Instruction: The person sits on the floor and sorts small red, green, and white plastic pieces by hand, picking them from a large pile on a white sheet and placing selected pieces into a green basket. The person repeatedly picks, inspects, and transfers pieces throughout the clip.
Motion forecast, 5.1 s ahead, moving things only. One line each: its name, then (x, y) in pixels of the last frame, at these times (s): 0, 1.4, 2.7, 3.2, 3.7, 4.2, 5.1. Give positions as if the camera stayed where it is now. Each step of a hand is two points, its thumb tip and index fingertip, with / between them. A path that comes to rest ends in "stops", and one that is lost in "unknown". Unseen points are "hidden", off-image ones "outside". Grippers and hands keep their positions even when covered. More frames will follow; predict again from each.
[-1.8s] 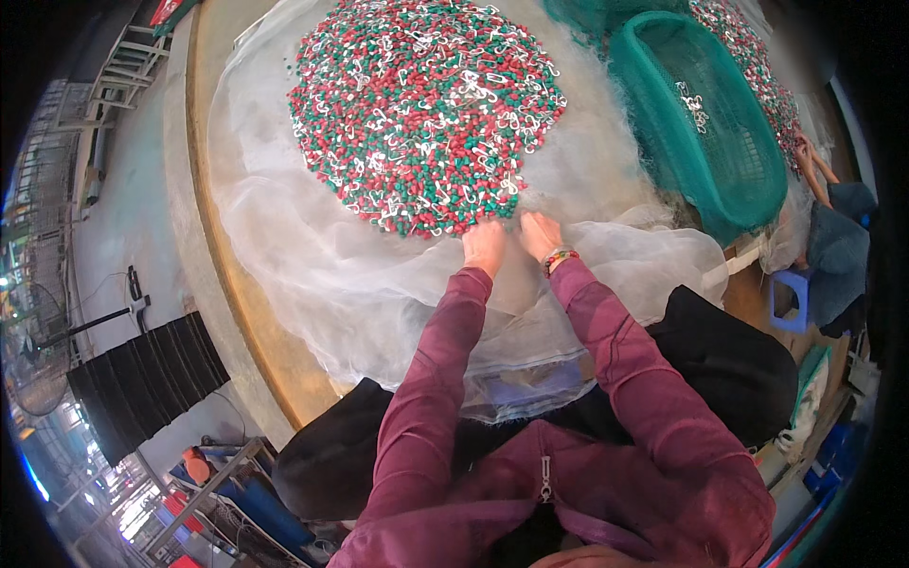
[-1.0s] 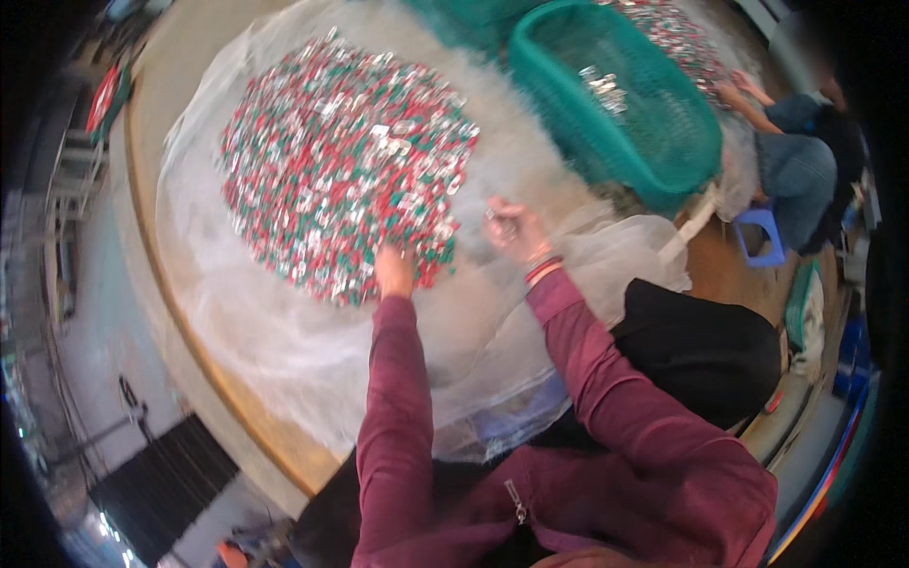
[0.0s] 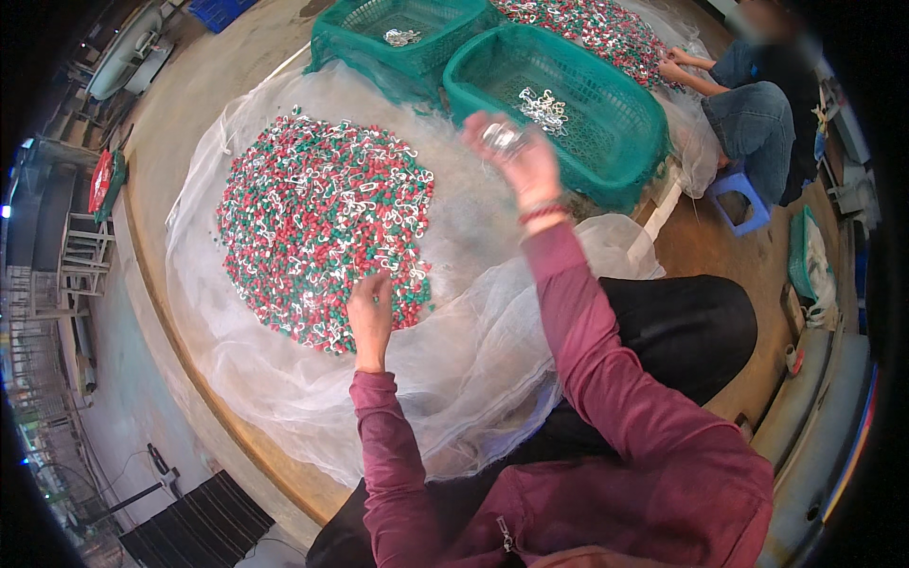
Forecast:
bunch of white plastic hooks: hidden hidden hidden hidden (457, 263) (404, 294) (402, 291)
left hand: (385, 283)/(381, 273) (355, 316)/(335, 337) (398, 314)/(382, 301) (394, 305)/(388, 300) (417, 294)/(405, 286) (407, 302)/(396, 289) (401, 295)/(399, 283)
right hand: (528, 128)/(492, 117) (429, 284)/(422, 244) (421, 260)/(417, 260) (413, 261)/(410, 265) (453, 245)/(445, 259) (416, 284)/(409, 287) (408, 290)/(406, 289)

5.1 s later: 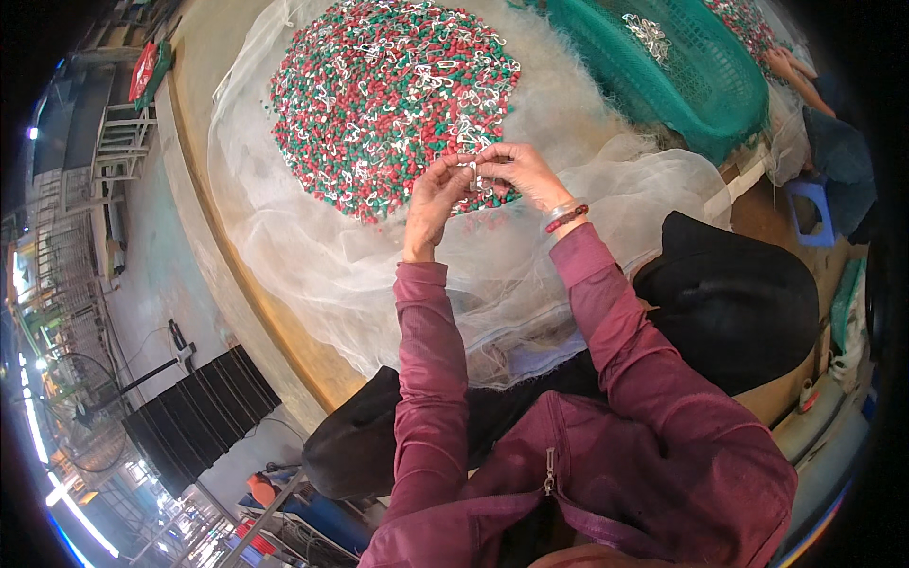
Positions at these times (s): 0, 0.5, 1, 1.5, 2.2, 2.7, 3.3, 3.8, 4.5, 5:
bunch of white plastic hooks: (472, 169) (476, 156) (471, 166) (474, 168) (454, 160) (463, 146) (456, 159) (453, 159) hidden hidden
left hand: (471, 172)/(470, 160) (474, 166)/(468, 156) (473, 172)/(468, 163) (473, 169)/(469, 157) (445, 150)/(449, 145) (448, 150)/(450, 146) (449, 164)/(454, 158) (439, 164)/(443, 161) (432, 176)/(436, 165) (450, 186)/(449, 176)
right hand: (479, 169)/(476, 168) (481, 156)/(476, 146) (477, 164)/(476, 164) (485, 169)/(481, 168) (465, 156)/(459, 151) (477, 142)/(469, 138) (463, 151)/(457, 146) (455, 149)/(452, 149) (460, 159)/(451, 160) (469, 176)/(463, 174)

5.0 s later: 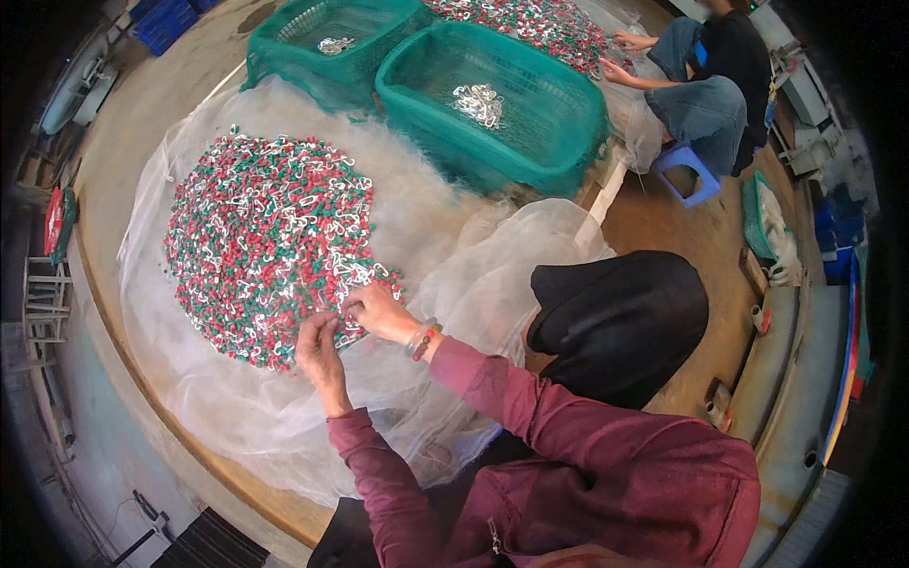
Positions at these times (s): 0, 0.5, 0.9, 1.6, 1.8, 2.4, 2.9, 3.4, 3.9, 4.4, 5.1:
bunch of white plastic hooks: hidden (377, 296) (383, 290) (394, 280) (390, 274) hidden hidden hidden (397, 178) hidden hidden
white plastic clip hook: hidden hidden hidden hidden hidden hidden hidden hidden hidden (388, 26) (324, 186)
left hand: (336, 323)/(333, 315) (318, 318)/(314, 309) (276, 327)/(284, 317) (408, 376)/(409, 382) (345, 342)/(335, 345) (372, 334)/(370, 336) (312, 314)/(318, 317) (352, 247)/(342, 241) (384, 321)/(369, 302) (329, 310)/(314, 289) (283, 261)/(302, 248)
right hand: (351, 307)/(346, 307) (355, 277)/(349, 283) (371, 282)/(369, 273) (383, 270)/(388, 274) (382, 265)/(388, 261) (376, 293)/(366, 271) (361, 275)/(359, 274) (372, 234)/(360, 232) (417, 156)/(389, 153) (450, 38)/(462, 28) (341, 168)/(327, 172)

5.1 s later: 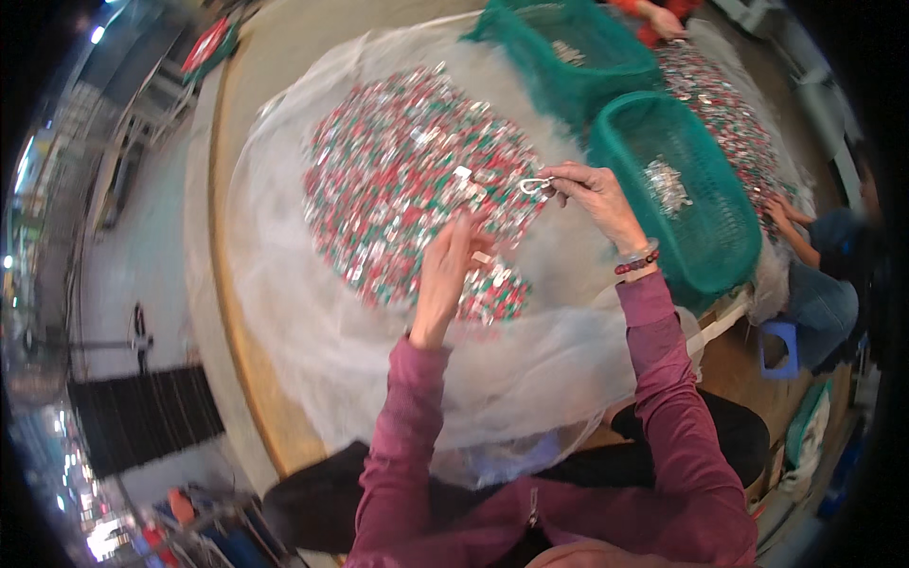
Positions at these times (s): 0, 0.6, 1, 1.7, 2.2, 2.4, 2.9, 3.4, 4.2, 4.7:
white plastic clip hook: (535, 185) (505, 282) (553, 311) (557, 303) (536, 333) (541, 311) (566, 278) hidden hidden hidden
left hand: (466, 225)/(482, 223) (492, 288)/(483, 313) (533, 316)/(520, 340) (527, 315)/(536, 338) (526, 334)/(515, 356) (540, 322)/(544, 341) (547, 295)/(538, 291) (654, 442)/(662, 416) (595, 445)/(587, 444) (497, 309)/(483, 304)
right hand: (560, 182)/(544, 175) (527, 272)/(526, 266) (577, 302)/(577, 302) (575, 300)/(561, 296) (559, 325)/(546, 318) (551, 308)/(534, 297) (587, 253)/(579, 264) (632, 237)/(629, 247) (708, 177)/(709, 167) (506, 285)/(513, 263)

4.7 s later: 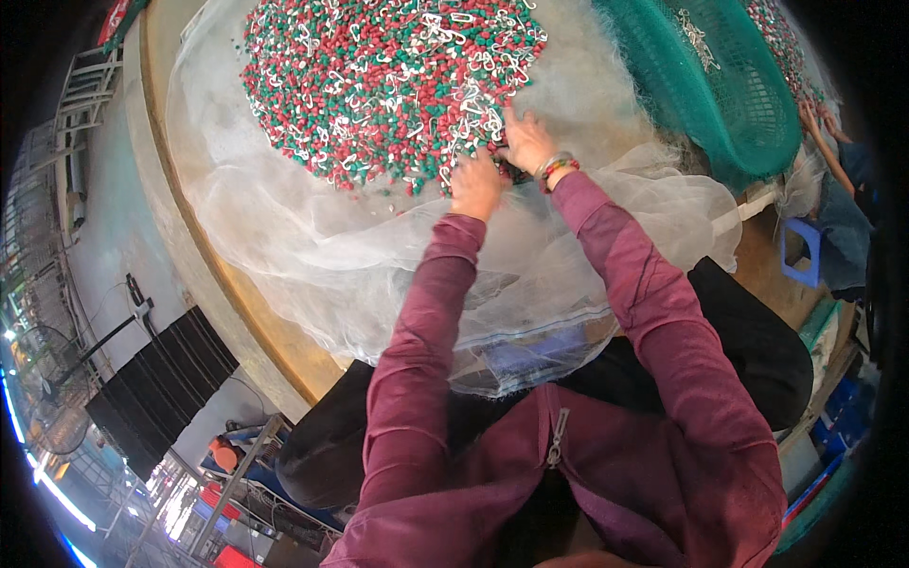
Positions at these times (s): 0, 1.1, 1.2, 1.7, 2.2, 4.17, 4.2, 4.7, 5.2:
bunch of white plastic hooks: hidden hidden hidden hidden (491, 138) (480, 124) (480, 123) hidden hidden
left hand: (497, 169)/(480, 165) (405, 137)/(420, 138) (408, 132)/(425, 140) (450, 148)/(442, 148) (398, 155)/(405, 151) (446, 158)/(439, 156) (446, 159)/(439, 157) (445, 142)/(442, 131) (435, 136)/(430, 127)
right hand: (506, 140)/(511, 114) (491, 133)/(493, 133) (501, 126)/(502, 133) (483, 146)/(483, 141) (492, 137)/(482, 133) (467, 131)/(471, 136) (469, 130)/(473, 137) (477, 106)/(483, 113) (467, 99)/(474, 108)

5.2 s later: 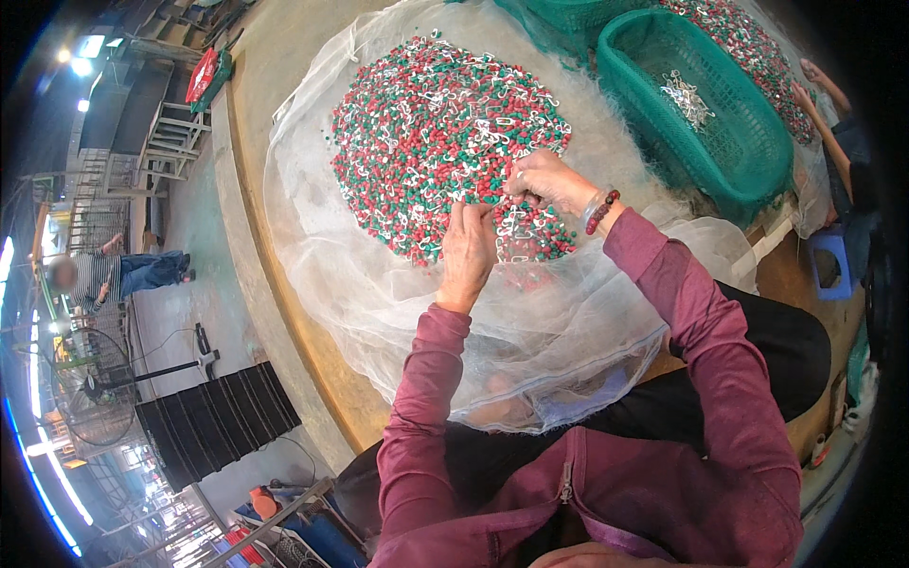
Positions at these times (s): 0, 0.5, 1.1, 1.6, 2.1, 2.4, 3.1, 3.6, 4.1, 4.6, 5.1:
bunch of white plastic hooks: hidden hidden hidden hidden hidden (630, 196) (596, 224) (678, 173) (745, 130) hidden hidden
left hand: (488, 213)/(484, 207) (479, 198)/(473, 193) (475, 189)/(467, 186) (497, 211)/(503, 200) (472, 237)/(472, 230) (455, 234)/(465, 232) (434, 255)/(441, 265) (669, 189)/(662, 179) (629, 188)/(629, 168) (828, 263)/(820, 234) (211, 209)/(213, 200)
right hand: (509, 185)/(514, 191) (501, 171)/(506, 176) (489, 168)/(496, 177) (513, 189)/(510, 189) (563, 180)/(557, 166) (638, 178)/(628, 174) (598, 200)/(586, 194) (642, 199)/(625, 188) (762, 143)/(745, 136) (725, 180)/(734, 169) (665, 123)/(667, 106)

